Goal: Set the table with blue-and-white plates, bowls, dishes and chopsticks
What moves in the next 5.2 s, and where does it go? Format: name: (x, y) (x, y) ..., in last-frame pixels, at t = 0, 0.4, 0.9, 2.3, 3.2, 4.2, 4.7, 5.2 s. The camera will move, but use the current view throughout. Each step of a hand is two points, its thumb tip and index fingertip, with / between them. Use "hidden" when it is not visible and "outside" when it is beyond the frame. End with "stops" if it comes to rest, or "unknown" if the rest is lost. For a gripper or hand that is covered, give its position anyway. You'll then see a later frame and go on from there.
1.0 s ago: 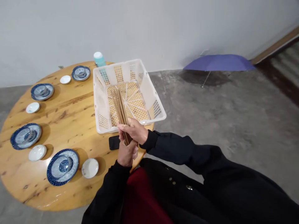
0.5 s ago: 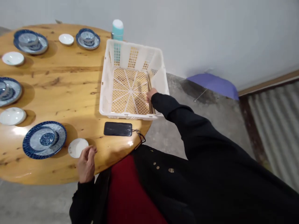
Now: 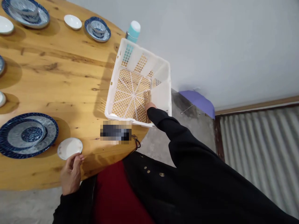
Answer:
pair of wooden chopsticks: hidden hidden (133, 100) (134, 102) (156, 94) (153, 102) (150, 107) (150, 107)
left hand: (79, 155)/(80, 154) (76, 152)/(77, 151) (73, 151)/(74, 152) (74, 149)/(74, 149) (64, 156)/(66, 153) (69, 155)/(71, 152) (62, 159)/(64, 156) (64, 160)/(65, 156)
right hand: (146, 107)/(147, 107) (146, 107)/(148, 106) (133, 103)/(139, 103) (134, 108)/(136, 107) (145, 98)/(145, 98) (151, 102)/(151, 103) (147, 108)/(149, 105) (146, 107)/(148, 104)

